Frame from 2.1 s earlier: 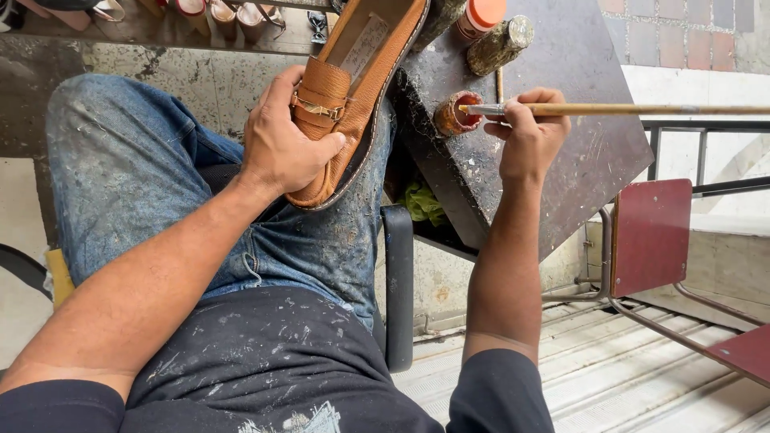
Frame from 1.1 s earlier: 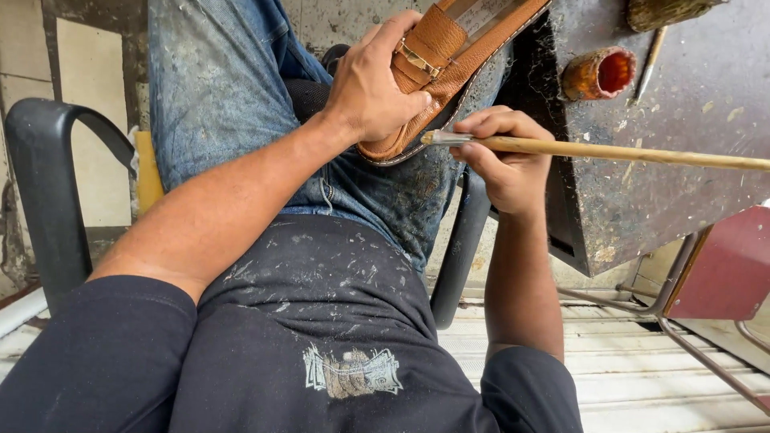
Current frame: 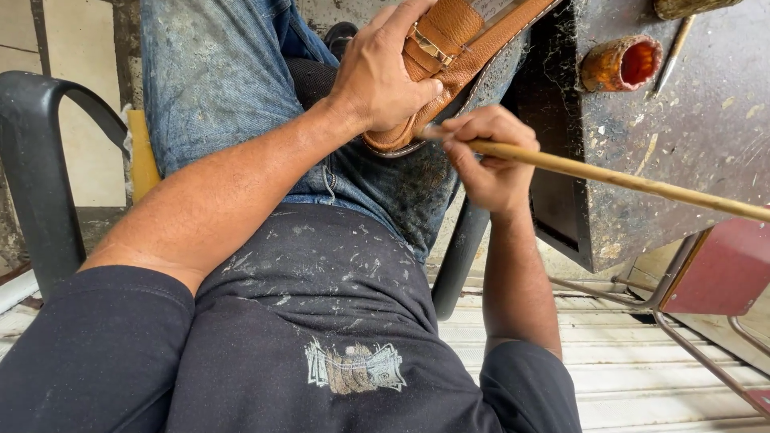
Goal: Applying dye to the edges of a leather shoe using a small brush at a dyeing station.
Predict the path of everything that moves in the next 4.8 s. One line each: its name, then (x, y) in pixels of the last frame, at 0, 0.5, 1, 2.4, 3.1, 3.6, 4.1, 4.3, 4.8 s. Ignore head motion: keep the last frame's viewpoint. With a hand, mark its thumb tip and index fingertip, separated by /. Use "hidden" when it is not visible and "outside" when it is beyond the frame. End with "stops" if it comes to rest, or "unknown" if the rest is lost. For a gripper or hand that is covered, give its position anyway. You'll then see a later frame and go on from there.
tan leather loafer: (443, 46) (448, 43) (454, 42) (455, 39) (466, 40) (459, 49) stops
long wooden-handled brush: (608, 177) (612, 176) (619, 198) outside (759, 183) (575, 81) (578, 83) (570, 86) (595, 104)
left hand: (434, 86)/(435, 0) (439, 87)/(434, 2) (439, 87)/(435, 6) (428, 99)/(417, 9) (444, 85)/outside (438, 86)/outside (438, 88)/(436, 7) (436, 88)/(438, 9) (437, 89)/(441, 3)
right hand: (443, 138)/(453, 142) (460, 117)/(469, 127) (478, 96)/(486, 106) (668, 59)/(673, 52) (715, 107)/(693, 122) (435, 122)/(458, 112) (441, 114)/(465, 108) (431, 125)/(453, 114) (447, 110)/(471, 114)

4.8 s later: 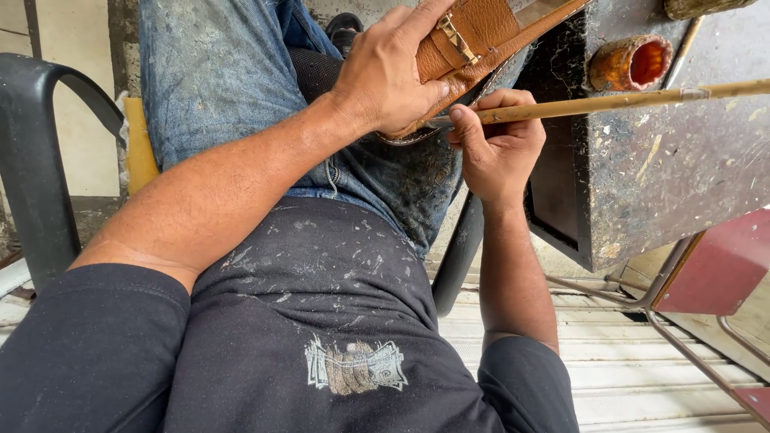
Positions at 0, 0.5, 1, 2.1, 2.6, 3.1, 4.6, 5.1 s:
tan leather loafer: (469, 41) (469, 42) (472, 39) (467, 40) (464, 38) (466, 39) (465, 45) (454, 33)
long wooden-handled brush: (608, 102) (614, 186) (602, 207) (586, 201) (584, 184) (574, 95) (606, 190) (566, 123)
left hand: (446, 84)/outside (452, 85)/outside (433, 81)/outside (424, 73)/outside (425, 73)/(440, 5) (442, 79)/(448, 8) (441, 87)/(440, 4) (453, 81)/(423, 10)
right hand: (457, 105)/(481, 110) (471, 124)/(491, 128) (508, 99)/(516, 110) (471, 113)/(484, 122) (432, 139)/(448, 145) (431, 123)/(451, 117) (489, 114)/(508, 123) (484, 150)/(503, 134)

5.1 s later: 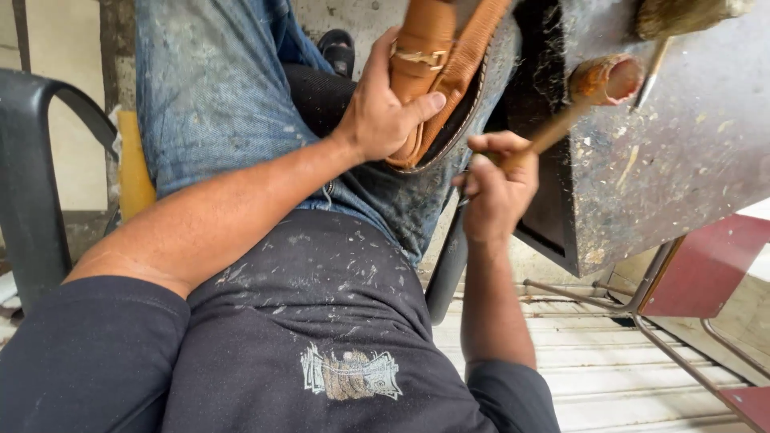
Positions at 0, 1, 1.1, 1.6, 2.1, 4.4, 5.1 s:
tan leather loafer: (440, 51) (357, 128) (358, 127) (362, 122) (389, 118) (387, 114) (382, 115)
long wooden-handled brush: (547, 135) (549, 73) (550, 74) (589, 24) outside hidden (764, 210)
left hand: (441, 95)/(411, 29) (343, 134)/(378, 69) (335, 137)/(376, 71) (321, 145)/(379, 70) (462, 68)/(461, 38) (496, 43)/(456, 40) (481, 58)/(452, 49)
right hand: (472, 160)/(490, 145) (464, 150)/(479, 110) (461, 144)/(479, 107) (453, 141)/(491, 85) (476, 90)/(508, 33) unknown

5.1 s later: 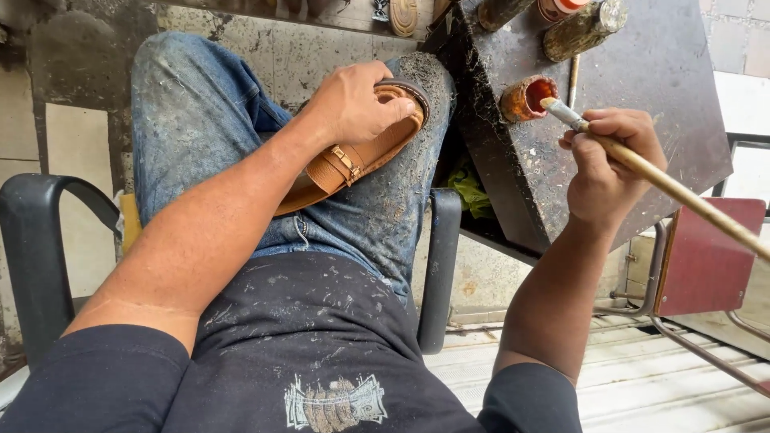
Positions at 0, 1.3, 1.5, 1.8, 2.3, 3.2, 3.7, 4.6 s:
long wooden-handled brush: (668, 184) (669, 139) (668, 175) (586, 174) (563, 179) (574, 146) (565, 171) (576, 111)
right hand: (583, 131)/(593, 130) (611, 96)/(602, 110) (631, 116)/(610, 120) (479, 124)/(502, 119) (452, 113)/(463, 115) (451, 108)/(460, 114) (432, 116)/(446, 118) (436, 105)/(449, 110)

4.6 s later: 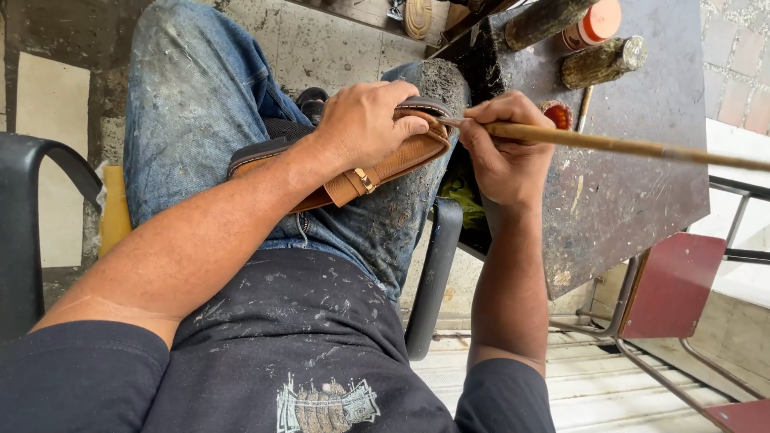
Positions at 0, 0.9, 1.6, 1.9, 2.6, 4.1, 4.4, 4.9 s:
tan leather loafer: (349, 168) (332, 140) (327, 150) (329, 144) (336, 155) (334, 157) stops
long wooden-handled brush: (602, 143) (593, 112) (579, 136) (718, 187) (701, 163) (591, 173) (584, 166) (572, 170)
left hand: (429, 121)/(415, 101) (431, 140)/(414, 83) (418, 126)/(417, 86) (428, 124)/(416, 86) (442, 152)/(432, 114) (430, 150)/(422, 121) (428, 147)/(419, 116) (431, 147)/(423, 112)
right hand: (462, 117)/(476, 124) (468, 98)/(481, 112) (473, 134)/(484, 137) (614, 137)/(619, 130) (612, 130)/(627, 128) (475, 132)/(486, 140) (470, 144)/(482, 154) (455, 148)/(470, 160)

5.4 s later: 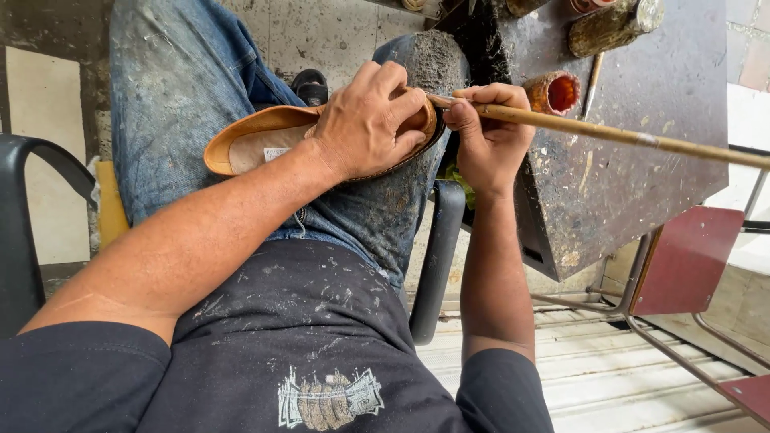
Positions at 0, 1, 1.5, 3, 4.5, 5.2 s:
tan leather loafer: (322, 140) (320, 138) (320, 134) (321, 138) (317, 120) (333, 117)
long wooden-handled brush: (590, 130) (548, 191) (567, 71) (582, 161) outside (484, 13)
left hand: (424, 136)/(412, 103) (426, 133)/(414, 105) (425, 124)/(412, 104) (420, 129)/(413, 82) (369, 8)/outside (389, 80)/outside
right hand: (460, 101)/(477, 100) (446, 110)/(458, 125) (471, 110)/(480, 116) (444, 160)/(457, 166) (423, 82)/(394, 48) (418, 74)/(405, 54)

